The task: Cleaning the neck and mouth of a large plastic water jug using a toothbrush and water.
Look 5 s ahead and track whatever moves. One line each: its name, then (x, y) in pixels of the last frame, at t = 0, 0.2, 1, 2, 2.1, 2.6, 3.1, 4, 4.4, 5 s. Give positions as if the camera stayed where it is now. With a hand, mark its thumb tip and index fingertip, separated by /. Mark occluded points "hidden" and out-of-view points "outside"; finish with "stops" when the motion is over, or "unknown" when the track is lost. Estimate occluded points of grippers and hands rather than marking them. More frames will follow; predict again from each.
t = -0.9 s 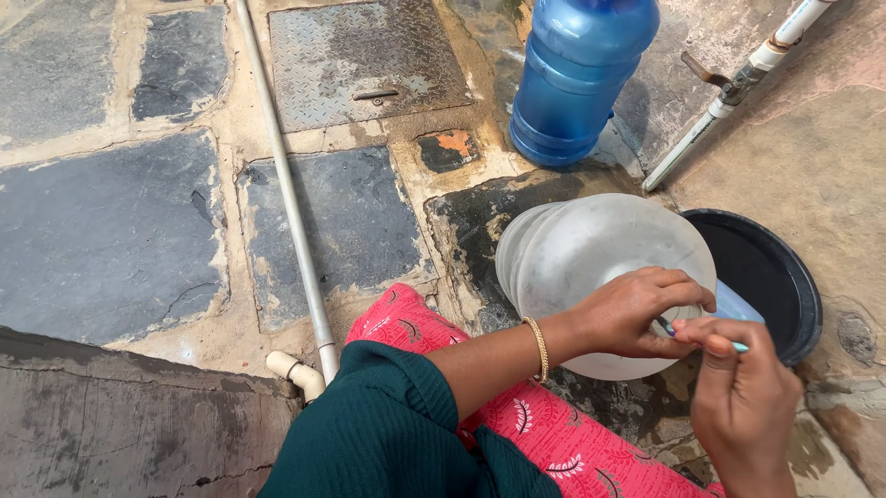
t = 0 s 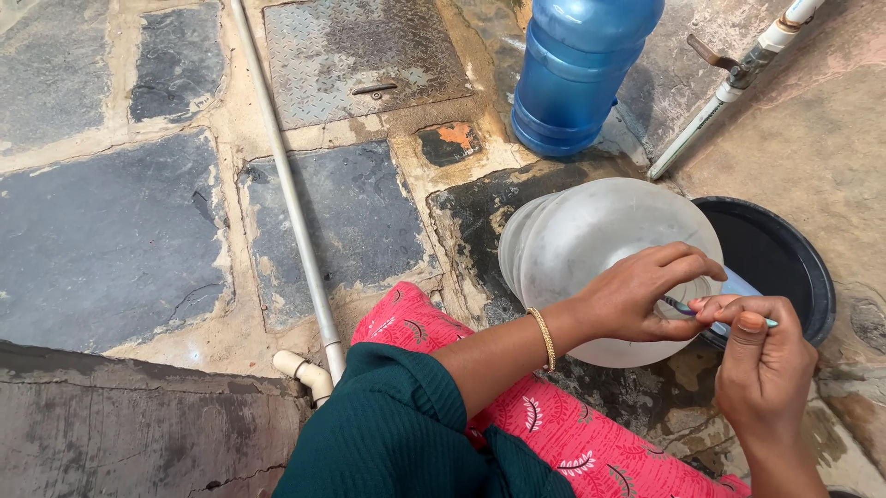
translucent white water jug: (609, 267) (620, 272) (604, 276) (605, 278) (611, 276) (634, 280) (623, 278) (616, 278) (618, 281) (625, 273)
teal and purple toothbrush: (713, 313) (706, 315) (725, 344) (712, 325) (738, 352) (704, 328) (706, 328) (726, 340) (714, 339) (725, 327)
left hand: (699, 332)/(720, 282) (693, 332)/(708, 268) (717, 353)/(745, 315) (695, 349)/(714, 322) (693, 352)/(718, 319) (705, 361)/(722, 295) (683, 347)/(734, 292) (703, 356)/(735, 320) (697, 364)/(732, 329) (711, 350)/(752, 282)
right hand: (740, 309)/(721, 320) (714, 307)/(701, 313) (737, 341)/(723, 352) (747, 333)/(728, 346) (763, 359)/(743, 360) (695, 321)/(698, 329) (701, 327)/(696, 330) (772, 362)/(748, 357) (746, 353)/(725, 356) (737, 339)/(712, 336)

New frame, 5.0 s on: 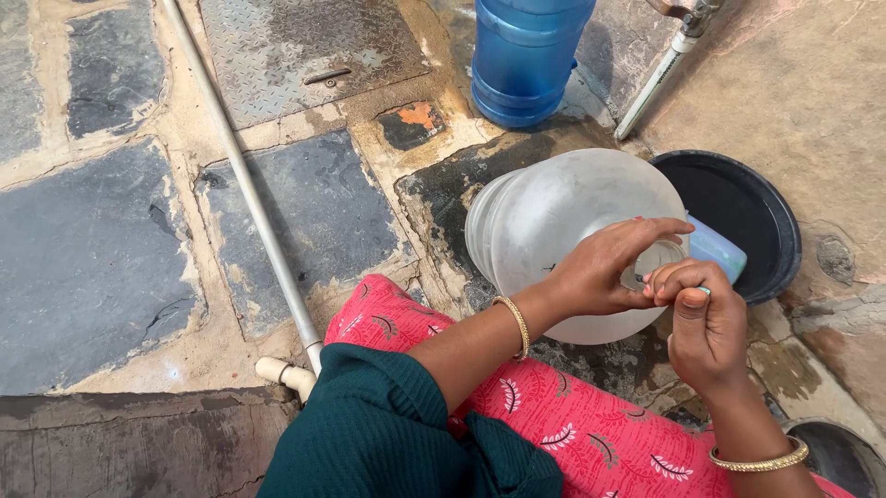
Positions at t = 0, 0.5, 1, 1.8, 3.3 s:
translucent white water jug: (576, 243) (559, 247) (558, 244) (560, 242) (576, 250)
teal and purple toothbrush: (671, 284) (651, 283) (675, 306) (680, 311) (687, 317)
left hand: (665, 307)/(693, 236) (639, 309)/(672, 257) (652, 310)/(669, 272) (648, 312)/(670, 274) (658, 329)/(686, 290)
right hand: (681, 294)/(661, 294) (672, 293)/(649, 297) (704, 318)/(670, 318) (694, 332)/(678, 333) (738, 335)/(703, 332)

